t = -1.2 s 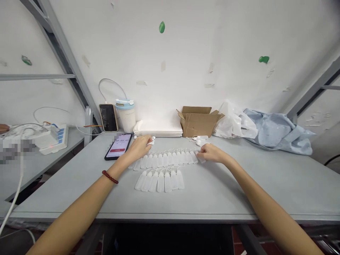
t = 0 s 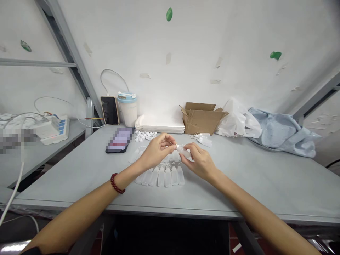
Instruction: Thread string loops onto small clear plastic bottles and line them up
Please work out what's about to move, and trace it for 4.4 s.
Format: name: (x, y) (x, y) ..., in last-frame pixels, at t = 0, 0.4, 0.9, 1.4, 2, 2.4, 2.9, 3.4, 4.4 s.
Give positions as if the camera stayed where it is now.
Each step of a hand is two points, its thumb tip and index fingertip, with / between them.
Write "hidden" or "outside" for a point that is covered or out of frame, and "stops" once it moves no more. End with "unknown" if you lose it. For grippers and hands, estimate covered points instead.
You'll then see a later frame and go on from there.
left hand: (178, 146)/(175, 143) (178, 146)/(175, 143) (176, 146)/(171, 146) (178, 143)/(176, 156) (182, 151)/(181, 151) (180, 146)/(178, 158) (179, 144)/(178, 158) (180, 150)/(179, 160) (180, 151)/(176, 162)
right hand: (183, 152)/(183, 151) (184, 152)/(181, 148) (185, 151)/(180, 144) (186, 150)/(182, 145) (187, 147)/(182, 148) (187, 147)/(182, 149) (188, 145)/(183, 149) (187, 146)/(182, 152) (186, 145)/(188, 154)

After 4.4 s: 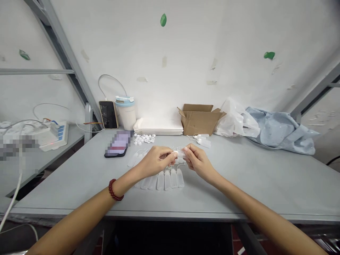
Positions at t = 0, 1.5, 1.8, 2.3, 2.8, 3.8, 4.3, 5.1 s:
small clear plastic bottle: (181, 153) (190, 144) (206, 132) (206, 138) (203, 138) stops
small clear plastic bottle: hidden hidden (194, 156) (194, 156) (194, 156) (196, 155) (188, 150) (180, 154)
white bottle cap: (176, 153) (185, 141) (201, 129) (202, 136) hidden hidden hidden hidden
white bottle cap: hidden hidden hidden (141, 140) (142, 145) (162, 146) (171, 147) (173, 150)
left hand: (178, 154)/(175, 166) (161, 139)/(163, 140) (141, 136)/(144, 137) (140, 143)/(142, 143) (143, 145)/(142, 147) (162, 147)/(161, 147) (171, 148)/(171, 149) (175, 151)/(172, 153)
right hand: (184, 148)/(186, 157) (191, 139)/(192, 144) (205, 132)/(207, 131) (204, 138)/(206, 136) (205, 137)/(206, 135) (194, 155)/(203, 160) (187, 152)/(190, 153) (180, 157)/(178, 154)

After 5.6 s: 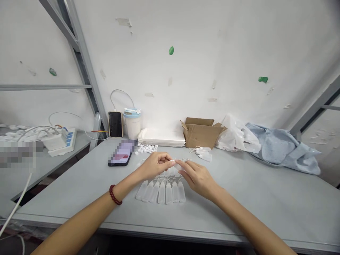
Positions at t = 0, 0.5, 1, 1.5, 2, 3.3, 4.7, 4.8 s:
small clear plastic bottle: (180, 166) (178, 163) (180, 164) (180, 164) (180, 165) (182, 165) (202, 147) (203, 146)
white bottle cap: (174, 162) (174, 156) (175, 162) (176, 162) (177, 163) (179, 164) (198, 144) (200, 143)
left hand: (177, 163)/(173, 167) (177, 156)/(175, 159) (178, 161)/(174, 167) (178, 160)/(172, 173) (178, 163)/(174, 173) (181, 162)/(176, 176) unknown
right hand: (182, 170)/(176, 162) (182, 168)/(177, 162) (183, 168)/(179, 163) (184, 163)/(183, 162) (184, 163)/(185, 163) (183, 166)/(183, 167) (202, 147)/(203, 147) (204, 147)/(204, 146)

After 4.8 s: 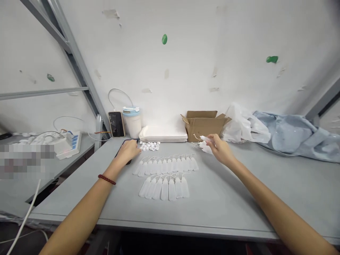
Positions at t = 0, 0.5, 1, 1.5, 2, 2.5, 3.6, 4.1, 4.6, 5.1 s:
small clear plastic bottle: (194, 164) (194, 164) (195, 163) (197, 161) (190, 157) (187, 161) (184, 163) (183, 162) (183, 164) (185, 158)
white bottle cap: hidden (141, 148) (154, 151) (162, 153) (177, 156) (178, 156) (178, 161) (177, 161) (178, 162) (177, 157)
left hand: (139, 150)/(137, 153) (140, 153)/(137, 156) (155, 152)/(152, 155) (163, 154)/(161, 156) (179, 157)/(178, 157) (179, 158)/(179, 158) (179, 159)/(174, 170) (178, 162)/(180, 162) (180, 163)/(173, 175) (179, 160)/(179, 161)
right hand: (207, 141)/(207, 140) (214, 140)/(210, 139) (196, 156)/(202, 162) (197, 163)/(205, 168) (187, 160)/(192, 160) (183, 164)/(186, 163) (183, 167)/(183, 165) (183, 160)/(182, 167) (184, 158)/(182, 166) (184, 160)/(181, 157)

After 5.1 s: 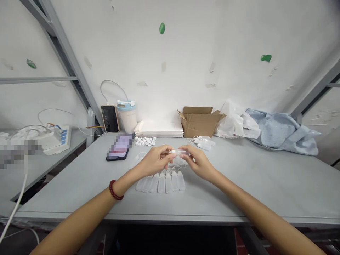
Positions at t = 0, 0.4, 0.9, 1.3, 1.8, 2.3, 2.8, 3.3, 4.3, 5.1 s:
small clear plastic bottle: (181, 152) (182, 150) (183, 153) (181, 155) (180, 156) (203, 138) (205, 138) (206, 140) hidden hidden
white bottle cap: (174, 152) (175, 149) (176, 152) (176, 155) (174, 155) (197, 135) hidden hidden hidden hidden
white bottle cap: hidden hidden hidden hidden hidden hidden (154, 139) (155, 141) (173, 152) (175, 154)
left hand: (176, 154)/(175, 155) (171, 145)/(170, 141) (176, 150)/(173, 162) (179, 153)/(174, 165) (176, 157)/(172, 163) (150, 142)/(154, 140) (150, 144)/(156, 144) (153, 143)/(157, 141) (174, 153)/(176, 156) (176, 157)/(176, 160)
right hand: (181, 154)/(178, 151) (184, 153)/(181, 148) (184, 155)/(180, 152) (182, 160)/(180, 155) (181, 153)/(184, 158) (200, 138)/(202, 137) (205, 136)/(204, 134) (185, 155)/(187, 154) (179, 152)/(178, 155) (180, 150)/(183, 153)

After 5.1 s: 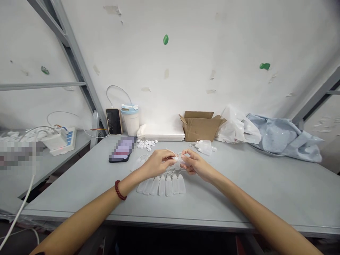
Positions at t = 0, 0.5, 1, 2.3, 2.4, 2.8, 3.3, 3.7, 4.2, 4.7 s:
small clear plastic bottle: (182, 160) (182, 160) (181, 156) (181, 157) (180, 157) (204, 138) (187, 151) (179, 157) (181, 156) (206, 140)
white bottle cap: (176, 158) (176, 159) (176, 155) (177, 157) (177, 157) (197, 137) (180, 150) (175, 156) (175, 154) (201, 138)
left hand: (176, 160)/(177, 163) (177, 161)/(178, 163) (177, 154)/(173, 165) (179, 160)/(177, 165) (178, 158)/(177, 162) (149, 145)/(149, 147) (172, 150)/(174, 149) (177, 153)/(171, 167) (175, 154)/(174, 157) (151, 149)/(152, 149)
right hand: (181, 154)/(184, 157) (181, 153)/(184, 157) (179, 155)/(179, 156) (182, 151)/(188, 160) (182, 150)/(188, 159) (200, 139)/(202, 140) (187, 153)/(187, 150) (183, 160)/(179, 156) (183, 155)/(180, 159) (208, 139)/(204, 133)

